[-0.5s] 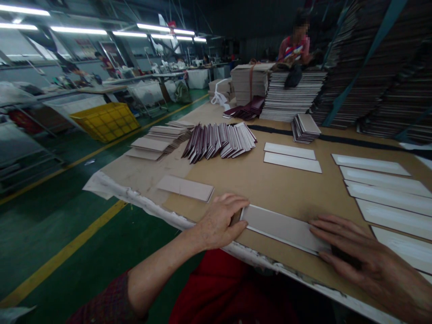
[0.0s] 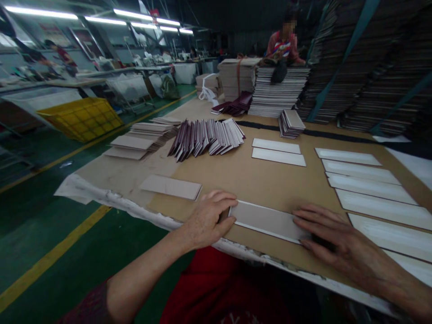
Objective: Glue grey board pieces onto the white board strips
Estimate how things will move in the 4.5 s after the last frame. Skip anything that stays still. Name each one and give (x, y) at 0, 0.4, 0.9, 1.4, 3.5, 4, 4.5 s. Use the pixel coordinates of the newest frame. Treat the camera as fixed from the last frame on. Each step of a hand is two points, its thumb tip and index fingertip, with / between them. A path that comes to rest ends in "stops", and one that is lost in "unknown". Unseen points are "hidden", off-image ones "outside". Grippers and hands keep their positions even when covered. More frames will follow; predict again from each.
grey board piece: (267, 221) (265, 219) (266, 220) (264, 219) (291, 116) stops
right hand: (306, 238)/(291, 222) (307, 240)/(291, 220) (307, 242)/(291, 221) (303, 243)/(290, 227) (294, 129)/(300, 125) (299, 135)/(299, 131) (300, 165)/(297, 158)

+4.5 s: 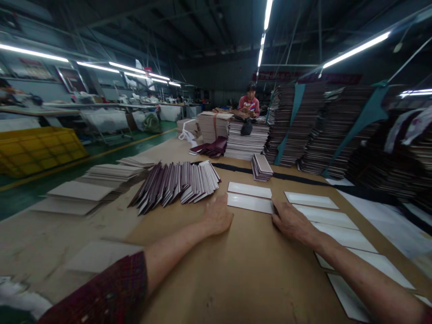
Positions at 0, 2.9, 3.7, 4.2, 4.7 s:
white board strip: (250, 203) outside stops
grey board piece: (105, 257) hidden (260, 295) (242, 273) (212, 298)
left hand: (231, 214)/(231, 196) outside outside/(213, 281) outside/(219, 288) outside

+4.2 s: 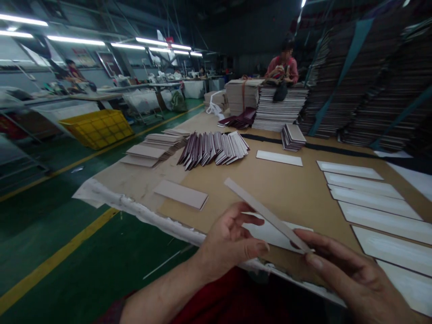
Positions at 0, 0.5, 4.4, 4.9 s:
grey board piece: (267, 214) (245, 234) (189, 205) (191, 198)
left hand: (265, 246)/(253, 207) (264, 263)/(253, 229) (195, 198)/(180, 199) (194, 207)/(177, 193)
right hand: (309, 259)/(296, 238) (281, 282)/(269, 257) unknown

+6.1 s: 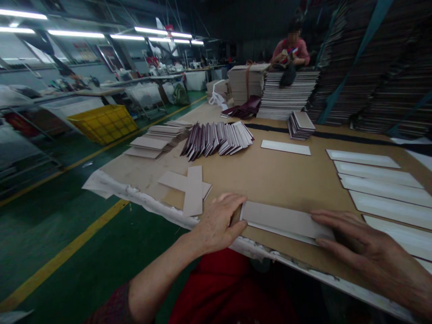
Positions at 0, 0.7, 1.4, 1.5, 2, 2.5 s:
grey board piece: (283, 221) (280, 221) (279, 220) (279, 219) (278, 220) (273, 220)
left hand: (245, 223)/(248, 200) (245, 219)/(250, 201) (244, 217)/(251, 206) (245, 217)/(251, 206) (245, 217)/(251, 207) (247, 226)/(256, 209)
right hand: (320, 240)/(311, 219) (315, 238)/(307, 221) (317, 237)/(304, 220) (317, 237)/(304, 220) (320, 239)/(303, 222) (291, 248)/(289, 223)

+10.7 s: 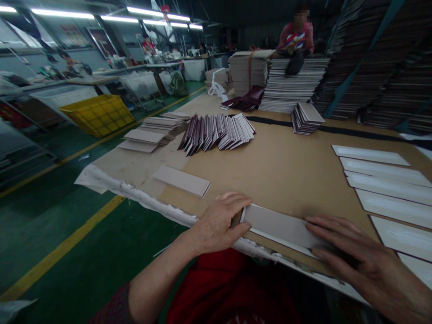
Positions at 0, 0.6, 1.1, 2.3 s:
left hand: (251, 226)/(257, 204) (250, 224)/(257, 209) (249, 222)/(256, 209) (253, 234)/(256, 215)
right hand: (317, 252)/(305, 228) (318, 251)/(305, 228) (319, 251)/(303, 228) (338, 270)/(327, 238)

